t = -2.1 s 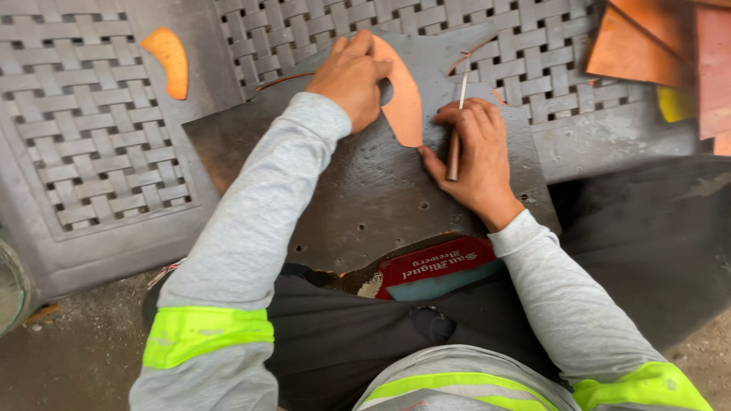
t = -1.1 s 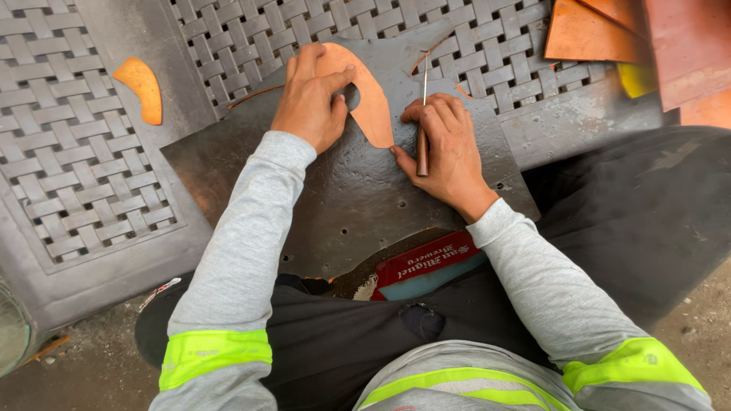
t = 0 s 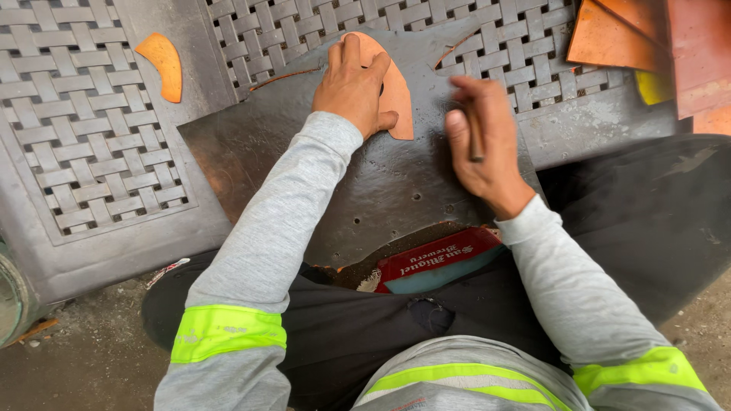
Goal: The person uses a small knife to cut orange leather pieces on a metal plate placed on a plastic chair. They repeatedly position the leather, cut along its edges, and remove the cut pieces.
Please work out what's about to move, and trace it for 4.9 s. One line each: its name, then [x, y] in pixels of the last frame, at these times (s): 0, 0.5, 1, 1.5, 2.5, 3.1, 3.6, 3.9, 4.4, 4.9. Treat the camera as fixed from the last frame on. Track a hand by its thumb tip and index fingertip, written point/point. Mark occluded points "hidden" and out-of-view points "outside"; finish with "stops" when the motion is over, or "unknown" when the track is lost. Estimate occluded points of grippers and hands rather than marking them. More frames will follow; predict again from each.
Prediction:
large curved orange template: [395, 82] [351, 43] stops
wooden-handled pointed tool: [472, 119] [395, 169] [390, 165] [395, 161] [519, 11] outside [346, 8] stops
left hand: [389, 126]/[382, 66] [385, 116]/[389, 48] [391, 114]/[389, 48] [388, 119]/[389, 53] [409, 81]/[397, 66] [414, 71]/[400, 57] [419, 75]/[406, 51] stops
right hand: [450, 114]/[458, 86] [386, 167]/[379, 157] [379, 155]/[374, 143] [386, 162]/[388, 156] [499, 13]/[483, 22] outside [348, 51]/[339, 13] [346, 39]/[337, 17] [343, 33]/[339, 17] [344, 31]/[339, 16]

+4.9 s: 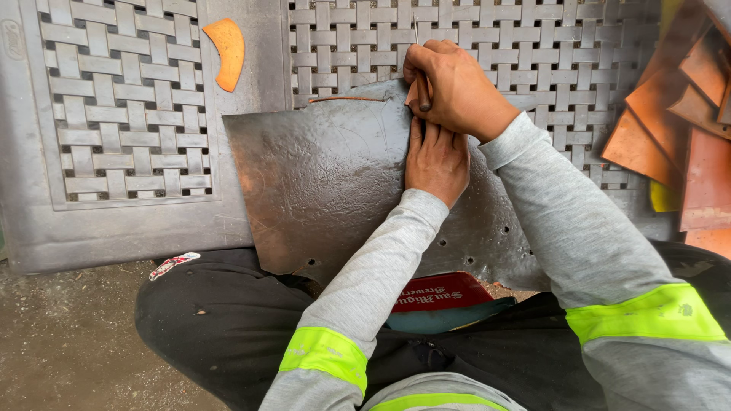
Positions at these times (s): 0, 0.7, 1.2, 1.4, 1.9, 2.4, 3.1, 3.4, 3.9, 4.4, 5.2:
wooden-handled pointed tool: [420, 71] [464, 24] [426, 32] [439, 44] [423, 57] [423, 60] [555, 63] [563, 81] [412, 26] [407, 34] hidden
left hand: [462, 143]/[453, 120] [457, 139]/[449, 120] [467, 136]/[456, 129] [466, 138]/[458, 128] [468, 148]/[455, 122] [470, 151]/[458, 133] [421, 137]/[449, 112] [430, 145]/[448, 116] [447, 139]/[443, 121] [448, 138]/[445, 123] [436, 166]/[439, 90]
right hand: [412, 89]/[413, 76] [436, 21]/[441, 25] [407, 40]/[430, 50] [428, 50]/[424, 44] [415, 100]/[414, 75] [411, 95]/[415, 81] [538, 47]/[523, 38] [577, 47]/[560, 63] [399, 42]/[408, 42] [398, 39]/[409, 39] [524, 51]/[518, 53]

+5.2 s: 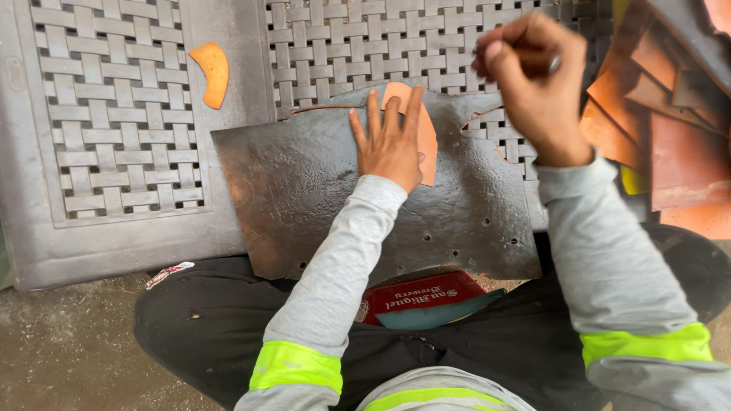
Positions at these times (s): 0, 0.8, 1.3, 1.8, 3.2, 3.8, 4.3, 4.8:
large curved orange template: [423, 126] [423, 126] [423, 126] [423, 126] [423, 126] [423, 126] [385, 163] [266, 203]
wooden-handled pointed tool: hidden [445, 131] [443, 139] [411, 130] [449, 102] [459, 111] [531, 196] [516, 203]
left hand: [420, 162]/[417, 87] [425, 161]/[385, 88] [424, 165]/[387, 92] [428, 168]/[391, 93] [425, 161]/[392, 95] [423, 164]/[389, 101] [360, 194]/[356, 172] [280, 224]/[245, 199]
right hand: [491, 43]/[486, 46] [438, 137]/[432, 124] [436, 142]/[443, 138] [394, 121]/[412, 125] [438, 91]/[445, 105] [440, 119]/[445, 115] [523, 188]/[518, 177] [511, 200]/[507, 188]

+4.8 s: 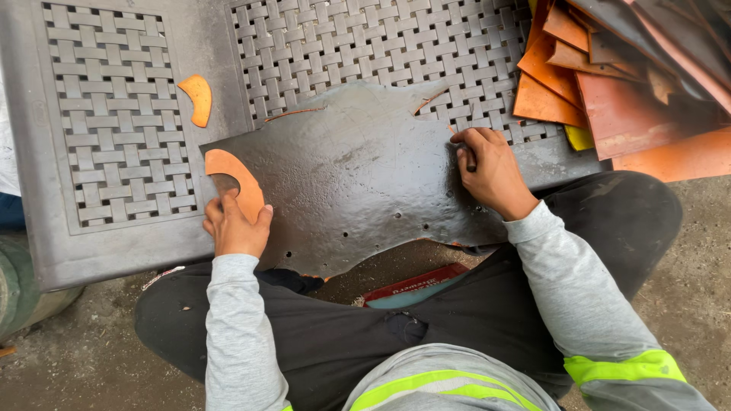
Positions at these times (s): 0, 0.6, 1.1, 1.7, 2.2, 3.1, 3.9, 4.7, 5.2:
large curved orange template: [246, 180] [244, 174] [244, 167] [243, 166] [255, 170] [272, 158] [301, 218] [333, 221] [333, 221]
wooden-handled pointed tool: [467, 152] [452, 139] [452, 130] [453, 128] [468, 98] [454, 185] [438, 180] [417, 145] [413, 167]
dark gray sheet with holes: [356, 175] [353, 174] [351, 166] [349, 164] [351, 152] [377, 148] [361, 127] [314, 124] [314, 115]
left hand: [267, 210]/[234, 191] [272, 202]/[233, 180] [268, 189]/[225, 175] [266, 188]/[233, 186] [262, 189]/[243, 182] [287, 150]/[244, 111] [280, 199]/[252, 193] [292, 221]/[277, 223] [281, 197]/[256, 187]
right hand: [462, 151]/[456, 140] [443, 151]/[438, 140] [441, 141]/[438, 133] [442, 139]/[439, 132] [456, 99]/[454, 95] [440, 212]/[429, 187] [414, 191]/[424, 170] [402, 162]/[401, 139] [399, 189]/[397, 176]

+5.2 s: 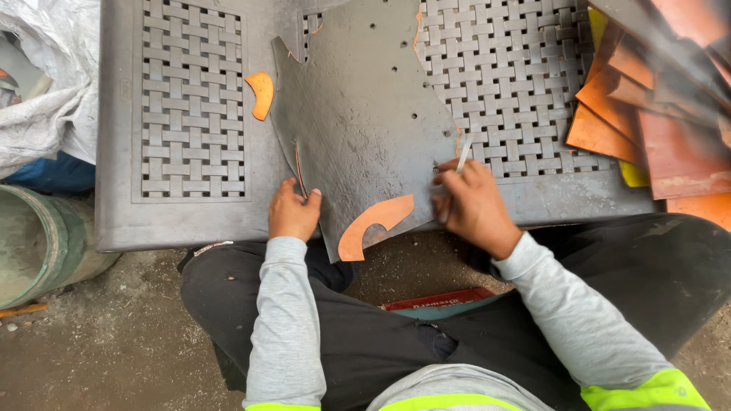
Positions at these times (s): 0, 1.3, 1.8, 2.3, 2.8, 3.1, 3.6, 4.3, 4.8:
large curved orange template: [370, 218] [389, 182] [429, 155] [443, 132] [410, 156] stops
wooden-handled pointed tool: [456, 178] [458, 171] [447, 176] [480, 148] [448, 171] [436, 184] [442, 185] stops
dark gray sheet with holes: [363, 116] [356, 113] [356, 113] [353, 121] [344, 117] stops
left hand: [316, 193]/[292, 181] [400, 189]/[385, 196] [396, 173]/[396, 167] [329, 157]/[328, 140] [362, 163]/[384, 135] [365, 166]/[386, 141] [361, 165]/[382, 144] [350, 160]/[377, 140] [351, 163]/[377, 142]
right hand: [438, 198]/[439, 185] [434, 182]/[439, 171] [423, 202]/[430, 177] [464, 163]/[464, 138] [430, 188]/[437, 176] [413, 215]/[423, 190] [422, 214]/[425, 188] [421, 214]/[424, 188] [430, 213]/[424, 184]

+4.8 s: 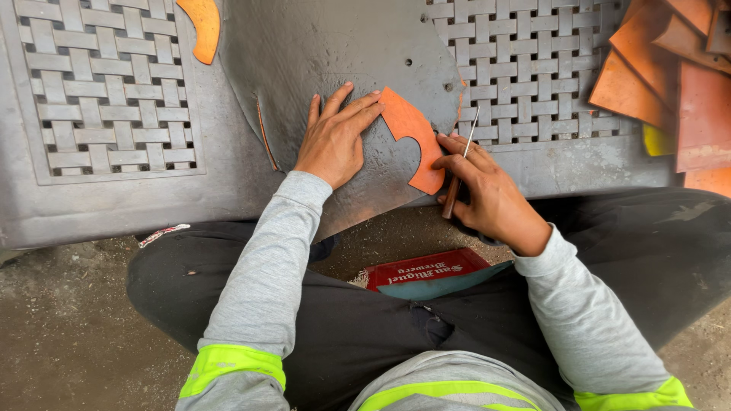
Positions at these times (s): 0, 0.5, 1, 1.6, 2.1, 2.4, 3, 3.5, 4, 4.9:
left hand: [350, 134]/[382, 107] [351, 133]/[382, 105] [351, 134]/[382, 106] [346, 128]/[377, 103] [369, 142]/[391, 116] [370, 143]/[391, 114] [383, 139]/[393, 114] stops
right hand: [441, 200]/[437, 167] [435, 196]/[440, 171] [434, 196]/[441, 176] [434, 197]/[442, 177] [434, 198]/[440, 178] [436, 197]/[441, 178] [436, 199]/[442, 179] [434, 201]/[440, 180] [434, 203]/[440, 176] [426, 201]/[438, 177]

